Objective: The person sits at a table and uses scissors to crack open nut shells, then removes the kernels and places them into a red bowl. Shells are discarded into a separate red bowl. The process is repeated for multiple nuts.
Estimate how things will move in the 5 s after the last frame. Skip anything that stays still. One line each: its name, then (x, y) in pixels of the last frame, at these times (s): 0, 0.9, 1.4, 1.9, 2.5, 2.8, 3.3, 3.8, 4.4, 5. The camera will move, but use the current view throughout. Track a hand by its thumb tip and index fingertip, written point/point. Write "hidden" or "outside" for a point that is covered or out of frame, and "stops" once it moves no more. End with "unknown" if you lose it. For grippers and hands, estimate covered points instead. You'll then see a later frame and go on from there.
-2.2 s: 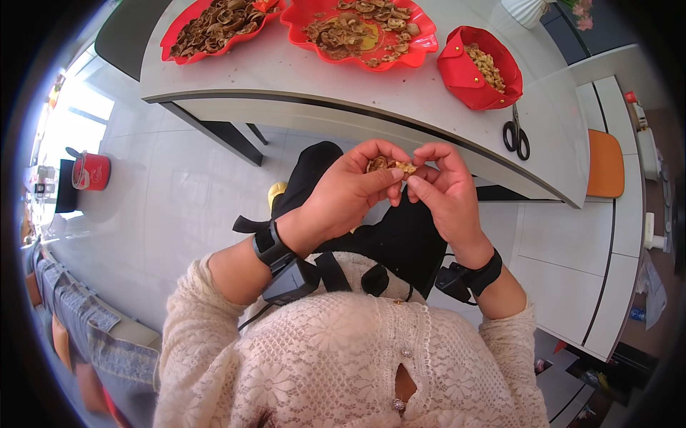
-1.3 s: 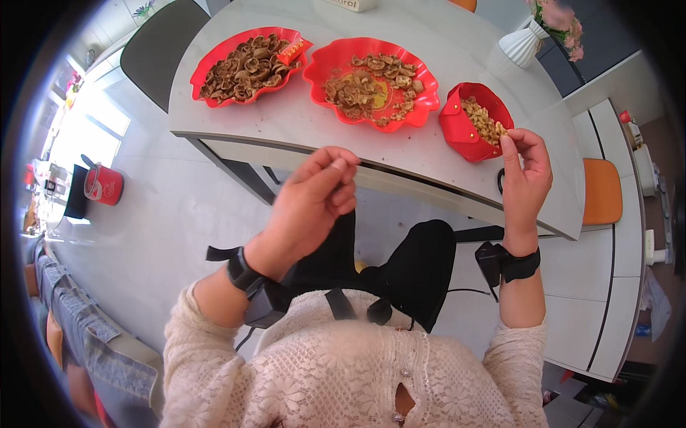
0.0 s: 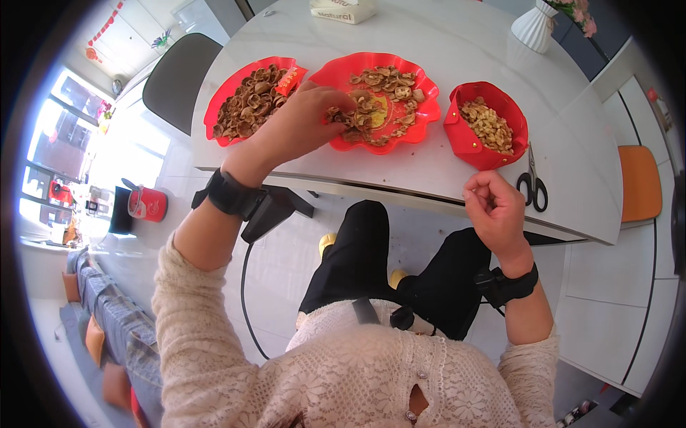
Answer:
black-handled scissors: (532, 180) (532, 180) (525, 191) (521, 245) (442, 276) (440, 275) (437, 273) (424, 276) (421, 268) (429, 265)
cracked walnut half: hidden (375, 166) (403, 250) (389, 244) (390, 250) (392, 248) (390, 244) (391, 242) (381, 244) (382, 240)
left hand: (339, 123)/(349, 108) (345, 149)/(368, 154) (397, 227)/(423, 242) (380, 223)/(415, 234) (382, 225)/(406, 250) (382, 223)/(412, 247) (381, 224)/(411, 239) (378, 227)/(407, 234) (370, 222)/(395, 246) (373, 217)/(396, 239)
right hand: (469, 192)/(471, 191) (512, 195)/(531, 159) (514, 206)/(520, 190) (548, 252)/(532, 238) (456, 277)/(443, 273) (453, 273)/(441, 270) (446, 272)/(434, 269) (422, 277)/(416, 271) (441, 257)/(425, 257) (452, 255)/(435, 254)

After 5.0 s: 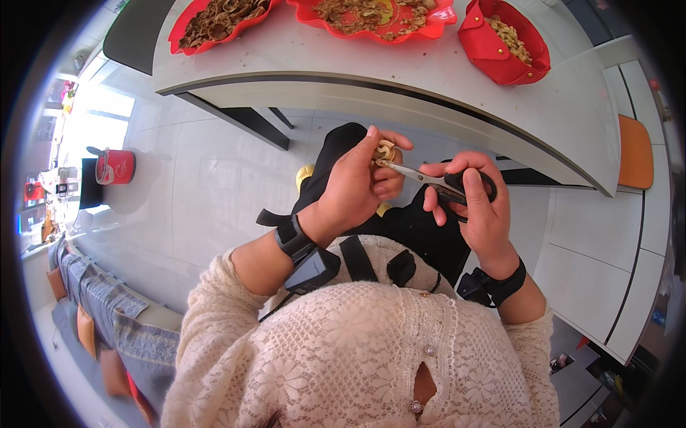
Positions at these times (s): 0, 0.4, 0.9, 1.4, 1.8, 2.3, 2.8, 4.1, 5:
left hand: (372, 126)/(401, 151) (373, 127)/(405, 150) (374, 127)/(406, 157) (373, 123)/(410, 156) (377, 125)/(413, 158) (377, 128)/(410, 162) (374, 129)/(409, 163) (370, 127)/(404, 156) (374, 126)/(403, 157)
right hand: (475, 169)/(452, 168) (484, 166)/(461, 164) (467, 166)/(447, 166) (490, 151)/(465, 154) (489, 156)/(465, 159) (470, 162)/(452, 165) (479, 143)/(458, 153) (451, 170)/(435, 169) (442, 179)/(430, 173)

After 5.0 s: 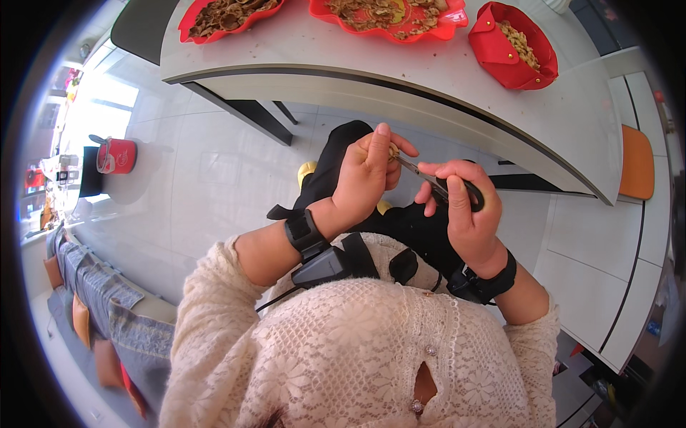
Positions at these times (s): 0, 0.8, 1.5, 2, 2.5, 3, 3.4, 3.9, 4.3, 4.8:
black-handled scissors: (436, 182) (436, 180) (443, 171) (448, 175) (453, 176) (452, 179) (451, 181) (449, 172) (452, 178) (453, 178)
cracked walnut half: (392, 151) (386, 147) (387, 146) (391, 143) (399, 142) (401, 142) stops
left hand: (382, 123)/(410, 156) (372, 118)/(404, 148) (382, 121)/(399, 146) (384, 121)/(407, 141) (384, 123)/(419, 137) (388, 125)/(422, 138) (391, 125)/(424, 137) (387, 121)/(423, 137) stops
right hand: (448, 179)/(436, 173) (464, 176)/(447, 168) (475, 162)/(455, 158) (480, 169)/(460, 162) (471, 174)/(459, 166) unknown

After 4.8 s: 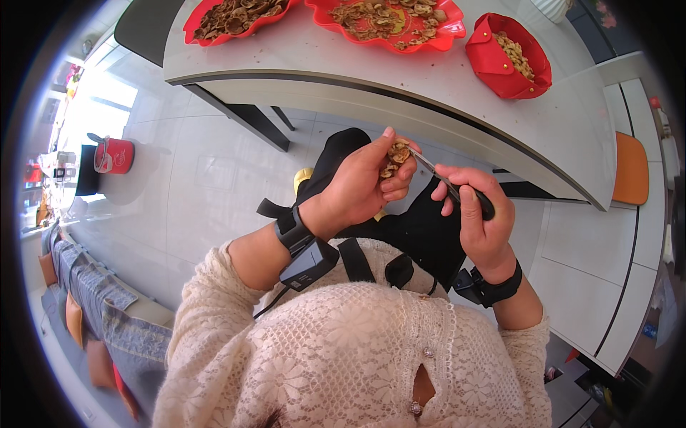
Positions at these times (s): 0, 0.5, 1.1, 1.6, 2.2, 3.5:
right hand: (460, 187)/(449, 177) (470, 173)/(455, 166) (487, 169)/(467, 165) (471, 186)/(455, 175) (463, 191)/(449, 179) (475, 183)/(460, 173)

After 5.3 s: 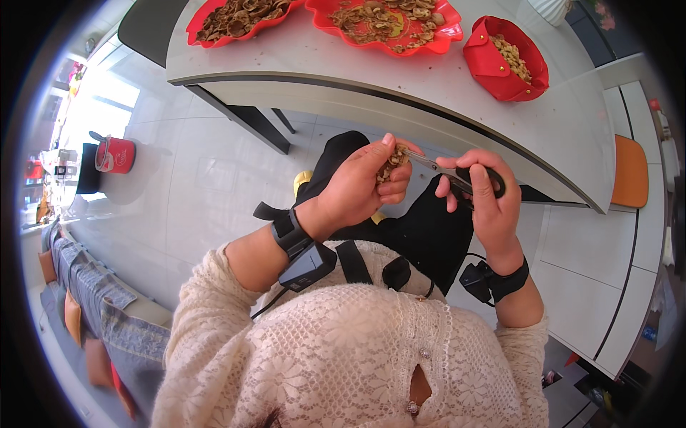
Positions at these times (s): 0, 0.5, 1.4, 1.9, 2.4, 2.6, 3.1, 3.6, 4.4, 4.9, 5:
black-handled scissors: (452, 173) (454, 179) (566, 137) (552, 121) stops
cracked walnut half: (398, 154) (401, 151) (405, 139) (415, 152) (424, 162) (423, 173) (444, 154) (448, 191) (459, 185) (453, 187) (450, 189)
handful of walnut kernel bits: (384, 172) (384, 171) (386, 163) (389, 165) (398, 174) (402, 182) (406, 183) (401, 185) (402, 173) (403, 181) (403, 180)
left hand: (388, 134)/(419, 153) (388, 130)/(421, 149) (391, 125)/(427, 138) (379, 111)/(437, 126) (386, 121)/(443, 135) (387, 131)/(443, 147) (391, 133)/(445, 152) (387, 126)/(444, 147) (397, 133)/(437, 134) (388, 133)/(441, 142) (389, 133)/(440, 142)
right hand: (476, 167)/(461, 162) (475, 180)/(459, 169) (545, 135)/(561, 128) (533, 122)/(546, 113) (481, 177)/(485, 152) (433, 184)/(419, 159) (451, 153)/(442, 143) (419, 192)/(411, 180) (450, 180)/(451, 177) (423, 181)/(420, 171) (422, 181)/(420, 173)

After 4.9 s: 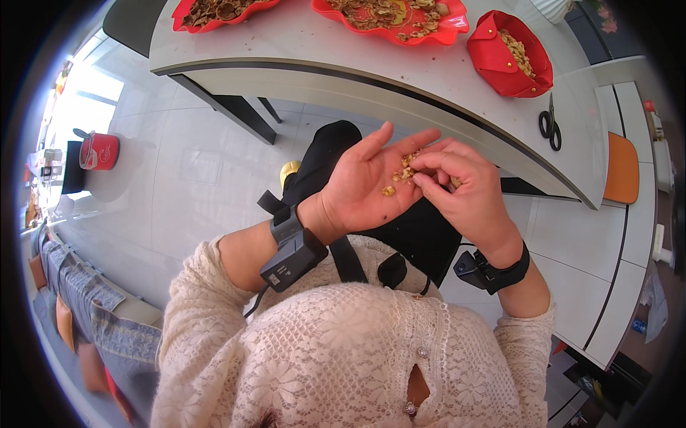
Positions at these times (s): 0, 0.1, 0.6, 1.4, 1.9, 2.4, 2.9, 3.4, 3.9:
cracked walnut half: (453, 182) (451, 184) (455, 166) (462, 169) (427, 186) (436, 192) (450, 179) (450, 177) (445, 187)
handful of walnut kernel bits: (402, 174) (401, 173) (401, 170) (401, 163) (392, 177) (378, 175) stops
left hand: (387, 124)/(442, 135) (387, 124)/(440, 135) (384, 121)/(437, 134) (384, 118)/(432, 121) (382, 117)/(434, 121) (374, 114)/(428, 113) (373, 111)/(427, 112) (375, 111)/(431, 114) (367, 106)/(423, 105)
right hand: (423, 175)/(420, 165) (421, 175)/(420, 167) (426, 154)/(430, 150) (436, 162)/(435, 160) (401, 185)/(400, 167) (411, 180)/(400, 153) (425, 164)/(412, 141) (425, 166)/(414, 147) (421, 174)/(403, 149)

